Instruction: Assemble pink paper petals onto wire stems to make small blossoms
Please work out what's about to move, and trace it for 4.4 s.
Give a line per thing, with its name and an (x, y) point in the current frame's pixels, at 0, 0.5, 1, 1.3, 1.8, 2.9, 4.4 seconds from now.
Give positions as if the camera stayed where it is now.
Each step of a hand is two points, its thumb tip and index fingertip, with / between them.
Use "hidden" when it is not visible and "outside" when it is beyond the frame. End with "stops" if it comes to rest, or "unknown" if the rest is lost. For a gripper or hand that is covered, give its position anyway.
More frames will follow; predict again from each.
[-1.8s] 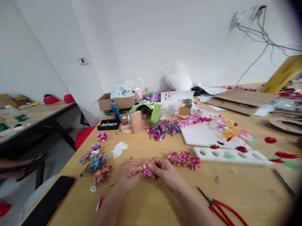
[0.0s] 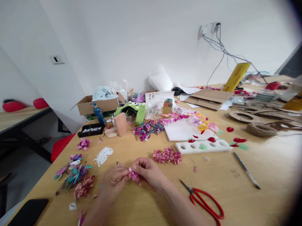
pink paper blossom on wire stem: (134, 175) (132, 174) (131, 171) (131, 172) (130, 170) (130, 170) (131, 174)
right hand: (131, 166)/(134, 171) (130, 168)/(135, 174) (134, 160)/(133, 175) (131, 166)/(134, 176) (132, 164)/(133, 176) (132, 163)/(134, 173) (131, 166)/(134, 177)

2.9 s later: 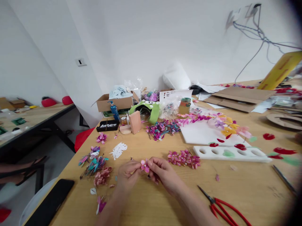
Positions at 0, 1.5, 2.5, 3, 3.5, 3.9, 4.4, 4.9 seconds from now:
pink paper blossom on wire stem: (145, 167) (146, 171) (150, 177) (149, 176) (148, 174) (149, 177) (150, 180) (144, 167)
left hand: (145, 168)/(148, 172) (147, 173)/(150, 176) (150, 177)/(153, 182) (149, 175)/(154, 181) (149, 175)/(152, 179) (150, 178)/(152, 182) (150, 180)/(151, 187) (145, 169)/(148, 173)
right hand: (148, 161)/(149, 171) (147, 164)/(148, 175) (148, 166)/(151, 172) (149, 164)/(151, 172) (151, 164)/(151, 172) (149, 167)/(152, 174) (148, 172)/(150, 175) (147, 164)/(147, 175)

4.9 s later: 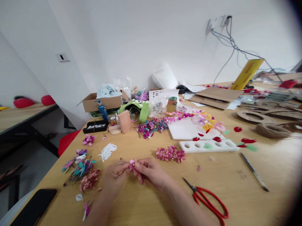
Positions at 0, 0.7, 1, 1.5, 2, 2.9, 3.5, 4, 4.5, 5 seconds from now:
pink paper blossom on wire stem: (133, 166) (132, 165) (133, 163) (133, 163) (127, 158) (129, 162) (129, 162) (129, 163) (128, 161) (134, 166)
left hand: (134, 168)/(137, 171) (132, 168)/(138, 167) (130, 167)/(136, 167) (131, 167)/(136, 167) (128, 164)/(125, 159) (130, 166)/(130, 161) (131, 167)/(129, 161) (131, 167)/(128, 162) unknown
right hand: (136, 162)/(136, 174) (136, 162)/(134, 172) (134, 164)/(134, 171) (134, 162)/(133, 171) (131, 163)/(128, 165) (130, 169)/(130, 178) (132, 169)/(134, 180) (132, 169)/(134, 180) (136, 160)/(133, 166) (137, 157)/(139, 167)

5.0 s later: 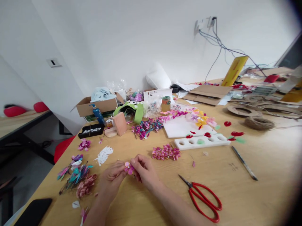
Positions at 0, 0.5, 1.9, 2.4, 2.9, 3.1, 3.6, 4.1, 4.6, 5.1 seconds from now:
pink paper blossom on wire stem: (129, 168) (130, 169) (129, 166) (125, 163) (125, 164) (125, 168) (126, 167) (126, 168) (127, 168) (133, 177)
left hand: (129, 171)/(134, 171) (130, 170)/(134, 174) (127, 168)/(134, 171) (127, 165)/(130, 164) (127, 167)/(128, 164) (126, 170)/(128, 170) (127, 169)/(129, 169) (126, 168)/(130, 170) (126, 169)/(131, 172) (132, 178)/(138, 181)
right hand: (131, 159)/(134, 168) (131, 159)/(134, 168) (132, 162)/(134, 169) (132, 159)/(133, 166) (124, 170)/(128, 175) (126, 172)/(127, 178) (129, 172)/(126, 175) (131, 164)/(132, 172) (131, 162)/(133, 172) (132, 167)/(136, 173)

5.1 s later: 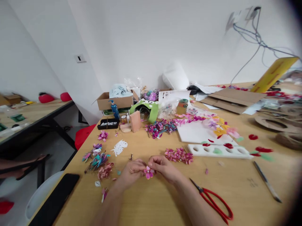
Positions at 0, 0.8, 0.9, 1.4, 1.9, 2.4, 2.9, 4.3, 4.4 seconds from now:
pink paper blossom on wire stem: (149, 172) (150, 180) (150, 176) (148, 178) (145, 168) (146, 168) (146, 170) (147, 166) (147, 166)
left hand: (149, 173)/(153, 176) (151, 181)/(154, 185) (150, 177)/(153, 180) (149, 180)/(152, 181) (145, 169)/(148, 171) (146, 171)/(149, 173) (147, 171)/(150, 175) (146, 166)/(150, 169) (146, 165)/(149, 169)
right hand: (149, 164)/(151, 170) (147, 174)/(151, 175) (149, 168)/(151, 173) (149, 174)/(153, 178) (150, 165)/(151, 174) (150, 170)/(150, 176) (148, 174)/(151, 176) (148, 164)/(150, 169) (148, 164)/(150, 169)

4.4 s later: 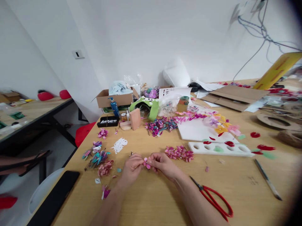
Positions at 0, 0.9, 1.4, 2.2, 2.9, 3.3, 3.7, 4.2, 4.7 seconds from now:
pink paper blossom on wire stem: (147, 163) (150, 165) (149, 165) (149, 164) (149, 163) (149, 164) (149, 169) (149, 170) (150, 185)
left hand: (146, 163)/(149, 166) (149, 165)/(151, 169) (150, 165)/(151, 170) (149, 165)/(150, 167) (148, 162)/(149, 165) (147, 163)/(149, 166) (148, 169)/(149, 171) (148, 169)/(149, 173) (150, 186)/(151, 187)
right hand: (147, 161)/(150, 166) (149, 160)/(150, 162) (148, 162)/(149, 163) (148, 160)/(149, 162) (148, 158)/(148, 161) (150, 159)/(150, 161) (149, 167)/(149, 166) (149, 166)/(149, 166) (151, 190)/(149, 184)

